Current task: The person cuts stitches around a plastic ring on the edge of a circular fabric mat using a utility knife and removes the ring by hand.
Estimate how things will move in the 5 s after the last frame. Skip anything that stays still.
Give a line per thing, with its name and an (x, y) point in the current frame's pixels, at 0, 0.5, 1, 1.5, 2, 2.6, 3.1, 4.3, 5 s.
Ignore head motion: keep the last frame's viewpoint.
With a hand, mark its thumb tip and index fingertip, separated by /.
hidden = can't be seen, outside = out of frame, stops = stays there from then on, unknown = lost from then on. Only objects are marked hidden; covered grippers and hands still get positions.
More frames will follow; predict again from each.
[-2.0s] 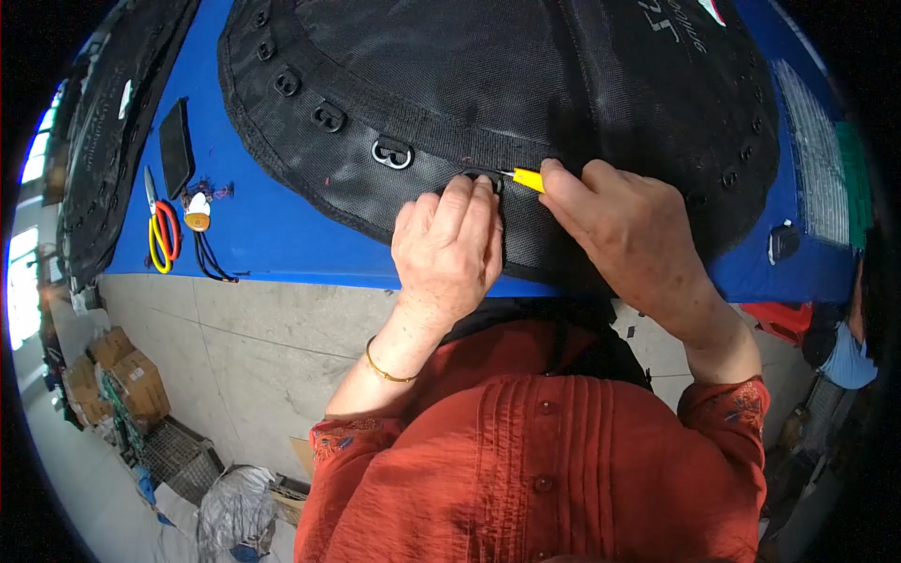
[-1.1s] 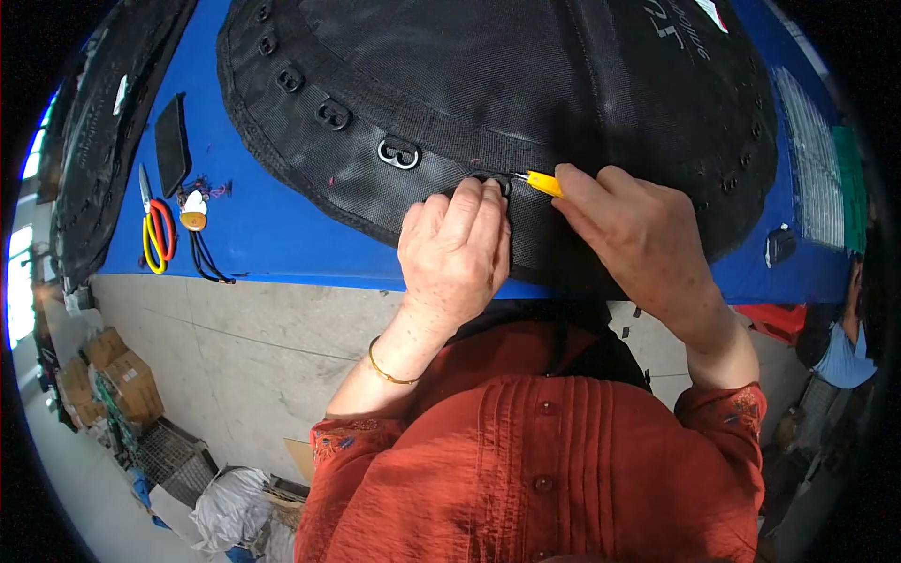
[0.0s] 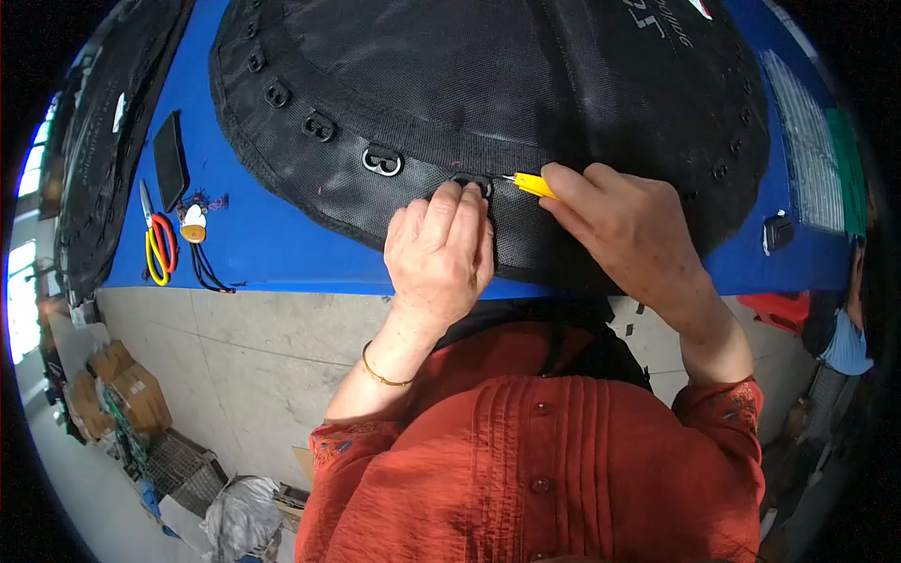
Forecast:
yellow utility knife: (534, 184) (522, 180) (512, 180) (504, 181) (499, 175) (499, 173) (489, 178) (513, 184) (521, 186)
right hand: (550, 203)/(563, 189) (539, 198)/(537, 169) (542, 195)/(528, 166) (536, 197)/(520, 170) (523, 190)/(516, 162) (516, 189)/(519, 168) (522, 192)/(506, 165) (546, 202)/(536, 178) (549, 204)/(547, 180)

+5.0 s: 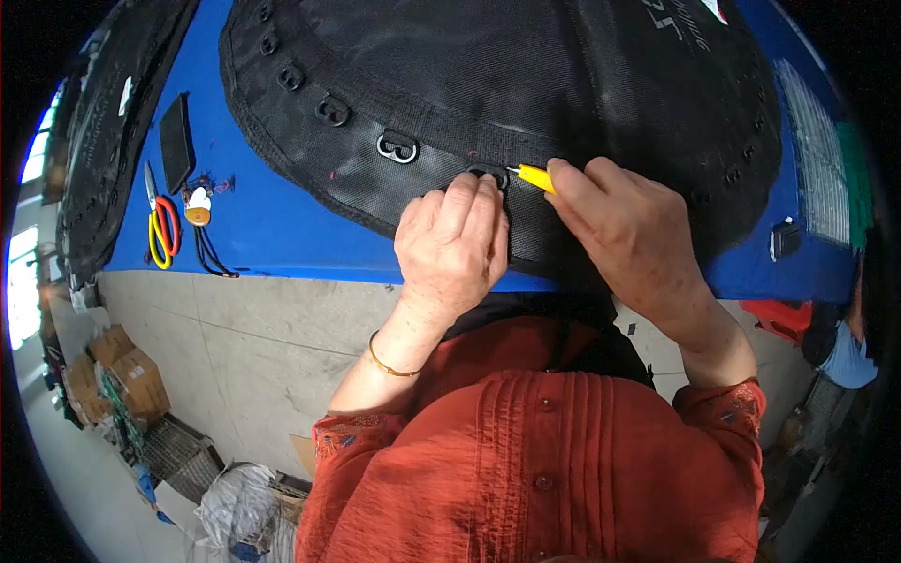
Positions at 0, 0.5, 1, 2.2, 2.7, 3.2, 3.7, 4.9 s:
yellow utility knife: (536, 177) (565, 185) (586, 159) (580, 177) (550, 174) (540, 176) (543, 173) (596, 122)
left hand: (493, 203)/(495, 178) (496, 203)/(493, 181) (496, 197)/(478, 178) (487, 192)/(465, 175) stops
right hand: (564, 197)/(563, 173) (561, 193)/(579, 184) (576, 166)/(586, 152) (582, 190)/(571, 157) (575, 192)/(556, 167) (574, 191)/(549, 165) (573, 192)/(551, 165) (602, 143)/(590, 103)

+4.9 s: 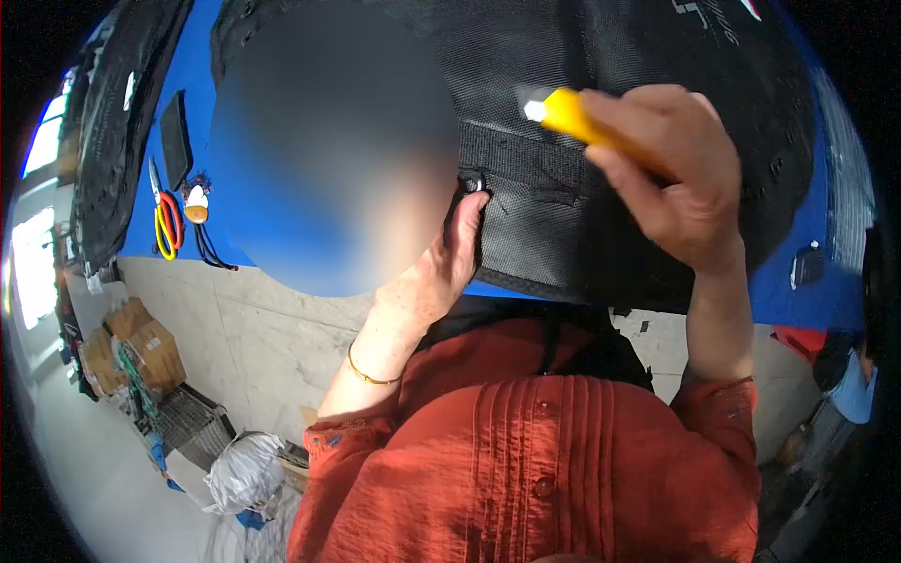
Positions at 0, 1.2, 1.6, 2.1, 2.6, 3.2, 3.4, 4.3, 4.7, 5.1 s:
yellow utility knife: (591, 127) (535, 183) (532, 185) (533, 184) (537, 181) (595, 140) (586, 149) (620, 132) (615, 142) (596, 173)
right hand: (600, 151)/(582, 104) (562, 203)/(540, 175) (566, 201)/(538, 174) (559, 201)/(536, 175) (565, 201)/(534, 166) (587, 156)/(578, 109) (578, 164)/(571, 121) (600, 157)/(619, 127) (608, 170)/(622, 114) (600, 188)/(579, 138)

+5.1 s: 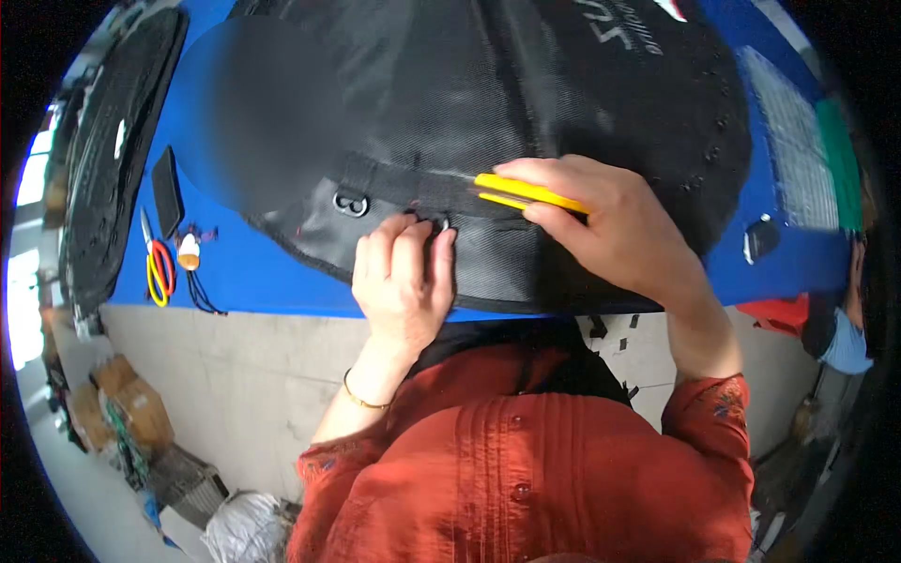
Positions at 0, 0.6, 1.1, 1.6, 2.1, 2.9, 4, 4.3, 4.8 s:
yellow utility knife: (531, 194) (527, 159) (519, 148) (533, 153) (512, 171) (517, 177) (520, 180) stops
right hand: (536, 206)/(512, 168) (530, 167)/(506, 132) (526, 150)/(489, 132) (479, 187)/(471, 160) (461, 185)/(454, 173) (459, 206)/(456, 193) (464, 199)/(466, 188) (466, 200)/(468, 189) (467, 197)/(459, 189)

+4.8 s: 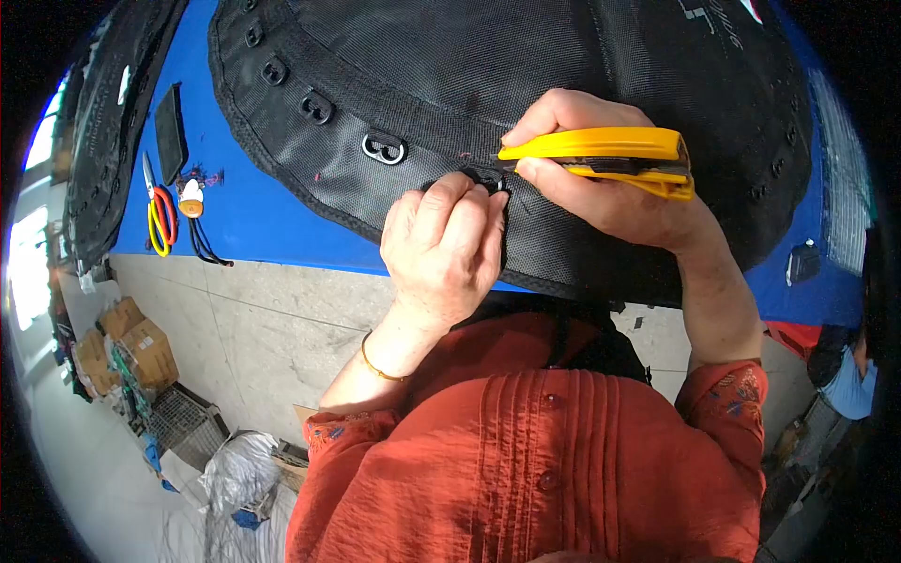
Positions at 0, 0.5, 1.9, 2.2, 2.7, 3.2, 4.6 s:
yellow utility knife: (602, 156) (607, 146) (599, 148) (599, 151) (603, 151) (613, 136) (596, 139)

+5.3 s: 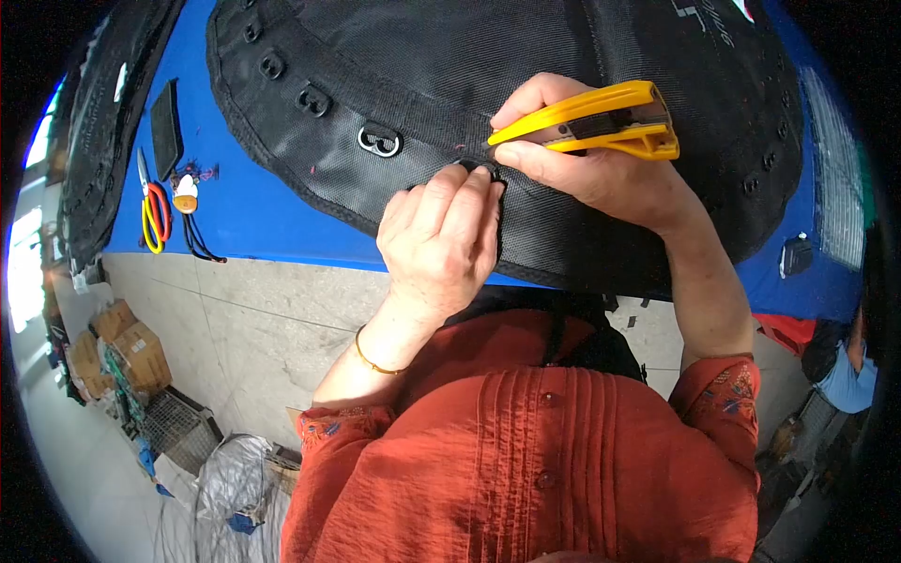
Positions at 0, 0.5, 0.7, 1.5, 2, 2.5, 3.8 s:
yellow utility knife: (591, 121) (597, 128) (603, 118) (576, 110) (576, 109) (573, 107) (567, 101)
right hand: (516, 166)/(517, 151) (526, 160)/(532, 145) (516, 148)/(522, 133) (497, 151)/(498, 131) (498, 149)/(487, 131) (496, 146)/(491, 126) (496, 156)/(503, 145)

